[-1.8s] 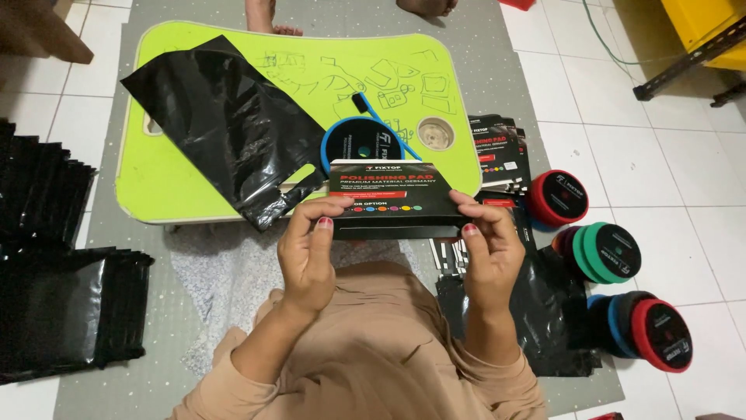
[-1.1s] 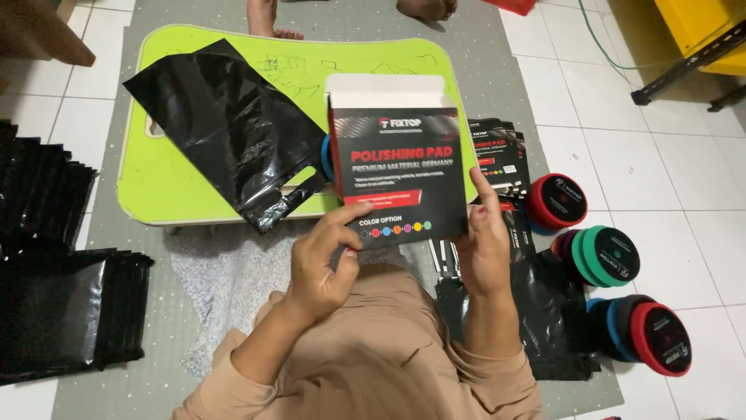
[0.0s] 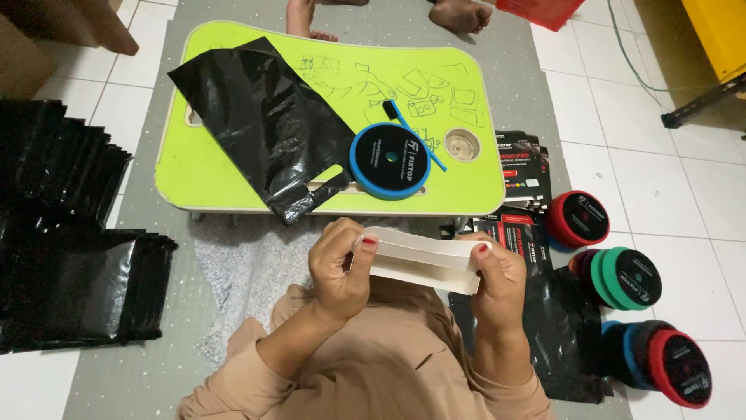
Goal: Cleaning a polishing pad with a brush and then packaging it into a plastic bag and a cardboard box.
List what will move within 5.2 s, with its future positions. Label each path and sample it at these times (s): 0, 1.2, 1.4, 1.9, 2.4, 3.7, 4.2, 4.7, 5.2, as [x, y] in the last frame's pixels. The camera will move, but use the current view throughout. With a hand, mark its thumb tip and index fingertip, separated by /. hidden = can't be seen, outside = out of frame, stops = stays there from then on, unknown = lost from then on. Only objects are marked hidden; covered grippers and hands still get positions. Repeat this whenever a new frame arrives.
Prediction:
black Fixtop cardboard box: [414, 260] [425, 184] [343, 142] [313, 129] [309, 123] [316, 146] [314, 141] [316, 144] [322, 149]
blue and black polishing pad: [389, 160] [389, 160] [389, 160] [377, 67] [410, 3] outside outside [369, 11] [371, 12]
left hand: [371, 236]/[370, 262] [382, 212]/[378, 191] [294, 161]/[296, 149] [272, 135]/[258, 121] [254, 122]/[247, 119] [258, 140]/[262, 125] [256, 138]/[256, 121] [258, 141]/[257, 124] [263, 141]/[262, 123]
right hand: [484, 245]/[457, 260] [478, 221]/[484, 192] [455, 193]/[465, 168] [391, 180]/[426, 139] [504, 119]/[533, 97] [404, 113]/[417, 85] [412, 149]/[405, 83] [393, 156]/[393, 118] [393, 159]/[389, 107]

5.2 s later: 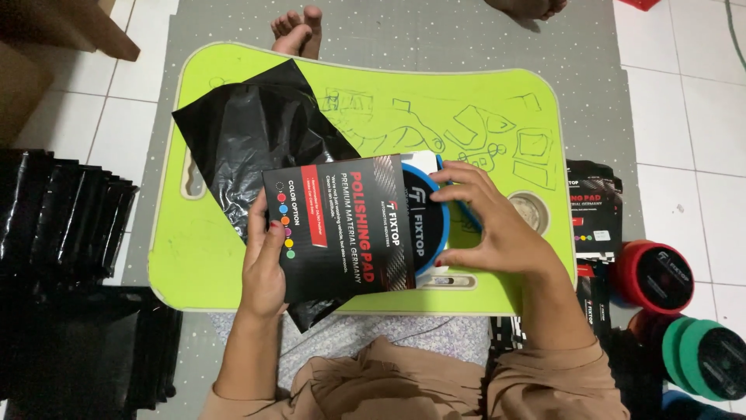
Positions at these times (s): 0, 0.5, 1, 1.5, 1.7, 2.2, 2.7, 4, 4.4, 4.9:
black Fixtop cardboard box: [340, 228] [340, 230] [344, 235] [340, 212] [388, 189] [401, 232] [405, 239] [404, 259] stops
blue and black polishing pad: [424, 218] [417, 225] hidden hidden hidden [385, 234] [381, 253] hidden hidden hidden
left hand: [267, 227]/[267, 193] [264, 228]/[264, 193] [275, 232]/[272, 194] [260, 235]/[246, 195] [344, 253]/[346, 224] [332, 274]/[311, 241] [341, 279]/[336, 257] [335, 292]/[311, 270] [334, 305]/[345, 291] [336, 310]/[348, 293]
right hand: [431, 262]/[430, 198] [416, 267]/[421, 199] [400, 262]/[434, 172] [460, 234]/[535, 137] [444, 265]/[476, 171] [454, 239]/[519, 186] [455, 245]/[465, 235] [519, 250]/[491, 251] [512, 251]/[489, 254] [509, 252]/[483, 253]

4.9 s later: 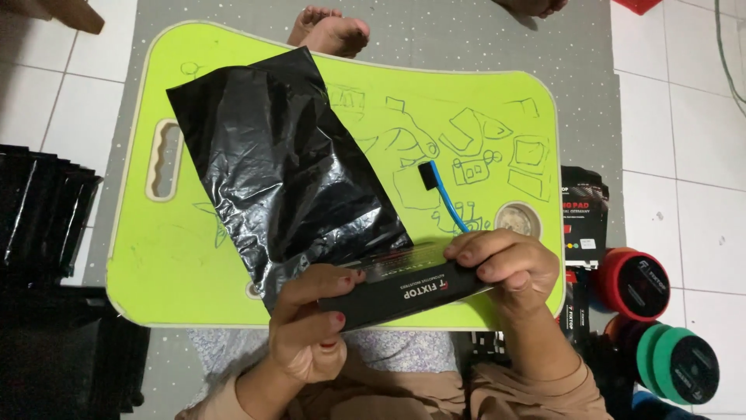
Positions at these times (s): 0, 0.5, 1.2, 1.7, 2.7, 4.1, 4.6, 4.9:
black Fixtop cardboard box: [404, 287] [412, 290] [423, 341] [475, 308] [466, 335] [440, 379] [481, 353] [477, 361]
black plastic bag: [286, 173] [286, 173] [286, 173] [286, 173] [315, 207] [319, 219] [324, 199] [330, 204]
left hand: [325, 342]/[338, 320] [326, 349]/[339, 327] [394, 364]/[390, 356] [342, 334]/[323, 286] [325, 348]/[325, 342] [338, 346]/[337, 341] [351, 314]/[360, 288] [354, 332]/[371, 325]
right hand: [514, 279]/[485, 277] [507, 310]/[478, 286] [430, 333]/[434, 302] [511, 344]/[580, 303] [518, 374]/[565, 325] [501, 398]/[521, 327] [544, 397]/[595, 336] [538, 402]/[578, 337]

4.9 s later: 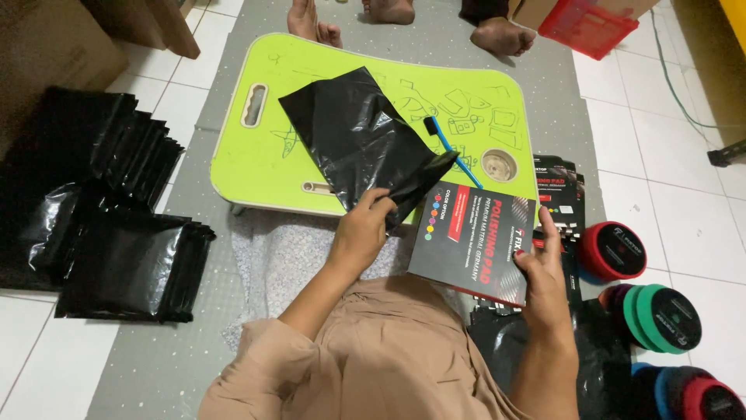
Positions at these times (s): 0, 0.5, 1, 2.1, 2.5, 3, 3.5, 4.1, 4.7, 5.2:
black Fixtop cardboard box: [473, 243] [478, 251] [464, 261] [450, 231] [428, 239] [436, 237] [426, 226] [429, 229] [439, 204] [438, 201]
black plastic bag: [364, 142] [356, 145] [362, 138] [339, 133] [362, 130] [354, 121] [376, 124] [354, 126] [336, 129] [344, 127]
left hand: [381, 212]/[393, 211] [372, 230]/[386, 214] [352, 216]/[366, 195] [355, 205]/[367, 186] [346, 205]/[359, 207] [326, 194]/[334, 180] [360, 206]/[370, 184] [362, 211]/[380, 193] [364, 215]/[369, 204] [371, 207]/[372, 206]
right hand: [519, 261]/[545, 214] [526, 267]/[556, 216] [514, 267]/[537, 215] [494, 243]/[516, 197] [470, 246]/[487, 199] [482, 246]/[496, 199] [469, 227]/[478, 180] [473, 231]/[470, 190] [475, 226]/[491, 194] [464, 229]/[486, 198]

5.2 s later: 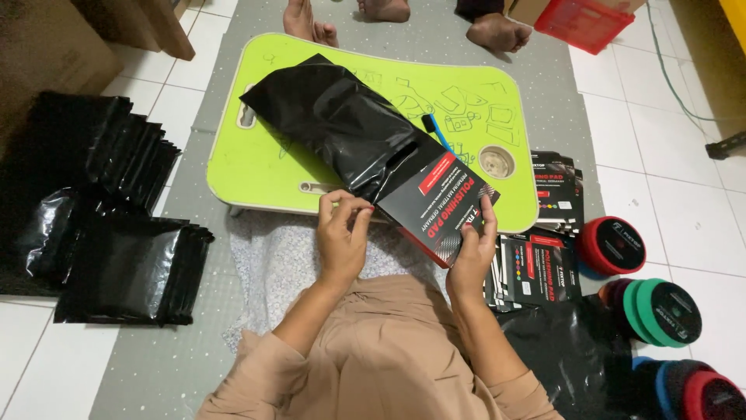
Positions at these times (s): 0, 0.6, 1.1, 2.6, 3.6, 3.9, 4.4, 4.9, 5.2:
black Fixtop cardboard box: [434, 202] [415, 205] [407, 217] [407, 223] [412, 213] [408, 224] [404, 233] [418, 207] [406, 211]
black plastic bag: [338, 128] [332, 127] [339, 128] [370, 135] [356, 132] [343, 132] [331, 135] [377, 119] [366, 113]
left hand: [366, 210]/[367, 208] [348, 192]/[341, 200] [353, 194]/[353, 194] [371, 205]/[364, 194] [368, 209]/[318, 176] [416, 221]/[406, 165] [432, 234]/[424, 180] [369, 169]/[315, 134] [360, 180]/[360, 168]
right hand: [460, 229]/[482, 198] [427, 238]/[493, 208] [452, 186]/[466, 140] [444, 201]/[455, 180] [434, 256]/[442, 198] [426, 261]/[431, 203] [426, 265]/[428, 216] [437, 243]/[449, 199] [424, 252]/[439, 198]

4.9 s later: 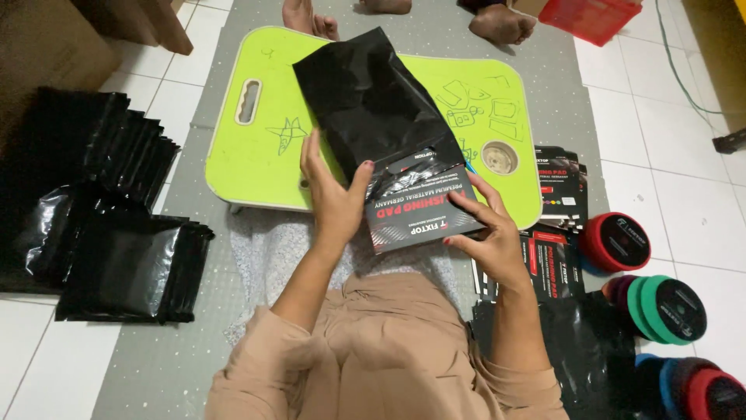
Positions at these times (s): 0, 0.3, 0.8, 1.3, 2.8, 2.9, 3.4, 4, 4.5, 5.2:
black Fixtop cardboard box: [420, 204] [408, 208] [407, 221] [404, 223] [428, 231] [428, 231] [413, 220] [418, 206] [426, 212] hidden
black plastic bag: [378, 114] [367, 109] [382, 119] [384, 117] [437, 128] [443, 130] [421, 132] [407, 128] [392, 140] [391, 147]
left hand: [370, 166]/[315, 130] [361, 177]/[361, 165] [366, 185]/[368, 171] [366, 183]/[366, 171] [400, 206]/[395, 189] [398, 211]/[391, 195] [376, 199]/[368, 182] [367, 196]/[356, 183] [410, 227]/[410, 184] [419, 228]/[433, 206]
right hand: [440, 241]/[452, 196] [426, 250]/[442, 195] [425, 269]/[438, 201] [430, 281]/[446, 195] [501, 199]/[497, 192] [503, 203]/[498, 196] [468, 239]/[472, 189] [441, 219]/[465, 185] [462, 203]/[469, 190] [421, 237]/[416, 232]

